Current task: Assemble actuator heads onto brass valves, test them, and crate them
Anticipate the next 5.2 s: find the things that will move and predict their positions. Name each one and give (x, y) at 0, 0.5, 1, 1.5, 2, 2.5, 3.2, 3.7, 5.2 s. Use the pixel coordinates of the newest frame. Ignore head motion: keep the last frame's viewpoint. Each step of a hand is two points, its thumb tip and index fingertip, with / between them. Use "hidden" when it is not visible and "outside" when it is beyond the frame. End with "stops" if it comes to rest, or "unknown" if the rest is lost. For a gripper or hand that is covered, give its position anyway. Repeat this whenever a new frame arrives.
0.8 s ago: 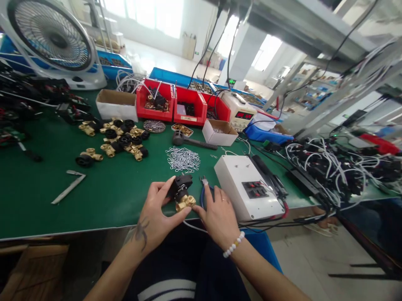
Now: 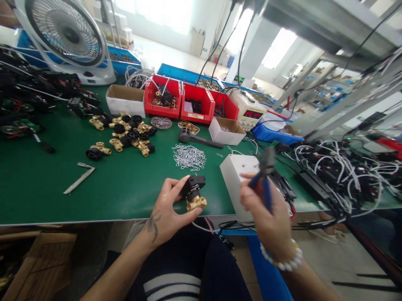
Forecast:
blue-handled pliers: (266, 174) (222, 195) (304, 173) (216, 195) (282, 173) (212, 196) (215, 197) (267, 176) (213, 187)
left hand: (198, 206)/(191, 175) (198, 208)/(192, 177) (198, 209)/(193, 177) (198, 209)/(192, 177) (198, 210)/(193, 178) (198, 210)/(193, 178) (198, 210)/(194, 178) (198, 210)/(195, 178) (199, 206)/(190, 193)
right hand: (242, 189)/(237, 178) (230, 197)/(222, 189) (252, 179)/(255, 171) (229, 193)/(223, 186) (249, 178)/(248, 170) (230, 194)/(226, 191) (229, 199)/(221, 194) (242, 184)/(240, 180) (212, 185)/(210, 182)

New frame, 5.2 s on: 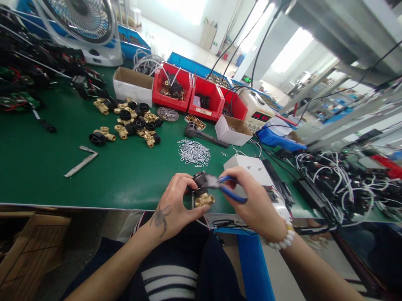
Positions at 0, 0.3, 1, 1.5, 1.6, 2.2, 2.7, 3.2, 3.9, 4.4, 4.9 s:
blue-handled pliers: (222, 186) (220, 193) (220, 192) (264, 191) (280, 196) (274, 184) (219, 194) (258, 190) (252, 190) (211, 204) (270, 180)
left hand: (204, 203)/(197, 189) (204, 204)/(196, 191) (205, 205)/(198, 175) (205, 205)/(199, 176) (205, 204)/(199, 175) (205, 205)/(200, 176) (205, 206)/(200, 176) (206, 204)/(201, 176) (207, 205)/(201, 176) (210, 207)/(202, 192) (203, 203)/(194, 191)
right hand: (222, 184)/(220, 180) (234, 194)/(228, 191) (237, 191)/(229, 190) (246, 183)/(243, 179) (249, 184)/(246, 180) (253, 181)/(250, 175) (240, 192)/(231, 191) (250, 187)/(245, 183) (246, 188)/(239, 185) (212, 204)/(204, 187) (240, 181)/(237, 178)

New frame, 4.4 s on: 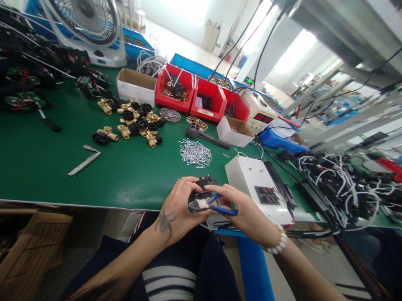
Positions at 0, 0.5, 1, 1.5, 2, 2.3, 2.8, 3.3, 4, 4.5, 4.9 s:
blue-handled pliers: (212, 205) (272, 182) (218, 194) (255, 189) (220, 195) (220, 194) (241, 192) (252, 191) (219, 207) (214, 213) (219, 197)
left hand: (211, 208)/(203, 193) (204, 203)/(195, 192) stops
right hand: (213, 205)/(205, 188) (242, 182)/(238, 179) (239, 193)/(229, 191) (248, 188)/(241, 182) (242, 196)/(232, 194) (242, 194)/(234, 190) (245, 190)/(236, 186) (243, 189)/(237, 186) (213, 204)/(205, 184) (212, 205)/(200, 190) (237, 197)/(229, 194)

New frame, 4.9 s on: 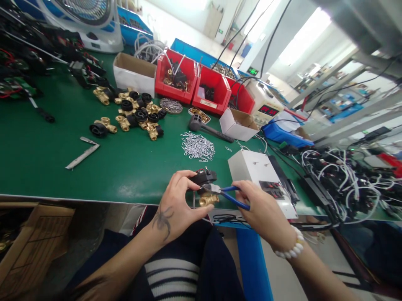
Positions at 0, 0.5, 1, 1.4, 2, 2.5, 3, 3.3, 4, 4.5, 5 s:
black actuator head with brass valve: (206, 186) (207, 187) (206, 187) (205, 187) (206, 187) (205, 188) (206, 187) (206, 187) (188, 173) (242, 197) (275, 216)
blue-handled pliers: (224, 192) (276, 185) (223, 190) (220, 190) (237, 187) (224, 189) (265, 183) (263, 180) (226, 176) hidden hidden
left hand: (208, 202)/(199, 190) (207, 202)/(198, 191) (207, 203)/(198, 191) (207, 202)/(197, 190) (207, 201)/(197, 190) (207, 201)/(196, 189) (207, 202)/(197, 189) (207, 202)/(196, 191) (194, 183)/(175, 174) (245, 223)/(246, 197) (263, 216)/(275, 220)
right hand: (243, 192)/(234, 189) (256, 183)/(251, 177) (245, 189)/(236, 187) (242, 191)/(232, 190) (246, 185)/(239, 182) (242, 188)/(233, 185) (248, 179)/(243, 176) (249, 178)/(243, 174) (218, 185)/(228, 177) (252, 201)/(243, 168) (288, 218)/(276, 190)

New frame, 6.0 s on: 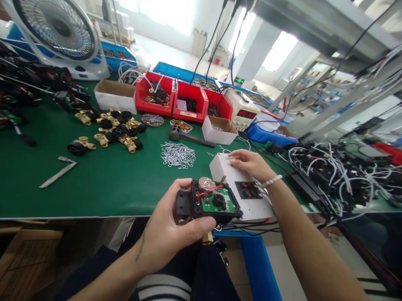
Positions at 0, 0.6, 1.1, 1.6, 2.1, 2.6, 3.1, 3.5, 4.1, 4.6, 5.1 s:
black actuator head with brass valve: (210, 205) (204, 209) (203, 210) (204, 212) (204, 214) (204, 213) (201, 208) (197, 202) (193, 205) (173, 214) (168, 217)
left hand: (216, 218)/(205, 188) (190, 186)/(206, 190) (188, 186)/(205, 189) (189, 188)/(207, 191) (189, 191)/(203, 184) (188, 190)/(205, 189) (184, 184)/(205, 185) (180, 183)/(195, 179) (177, 185)/(200, 189) (180, 198)/(196, 211) (179, 198)/(198, 206)
right hand: (228, 160)/(226, 158) (227, 160)/(229, 160) (227, 155)/(230, 162) (228, 153)/(231, 164) (228, 152)/(231, 164) (228, 152)/(231, 164) (228, 152)/(231, 164) (228, 152)/(231, 164) (233, 149)/(231, 164) (228, 151)/(229, 162) (228, 153)/(229, 163)

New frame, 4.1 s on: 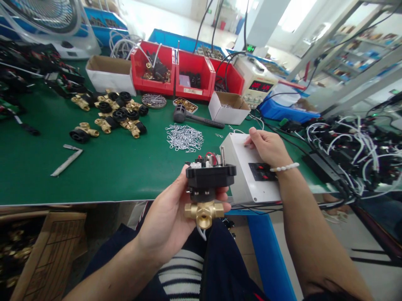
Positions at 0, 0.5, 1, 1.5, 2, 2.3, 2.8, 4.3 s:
black actuator head with brass valve: (207, 189) (188, 198) (183, 202) (185, 197) (185, 197) (184, 197) (185, 198) (201, 190)
left hand: (188, 169)/(215, 172) (194, 181)/(214, 195) (194, 181)/(217, 190) (199, 187)/(213, 183) (194, 178)/(213, 183) (198, 185)/(211, 175) (198, 180)/(214, 171) (184, 160)/(225, 177)
right hand: (249, 126)/(246, 145) (243, 130)/(242, 143) (243, 132)/(243, 143) (243, 136)/(242, 143) (242, 137)/(242, 142) (241, 138)/(242, 142) (241, 139)/(242, 142) (242, 139)/(244, 136)

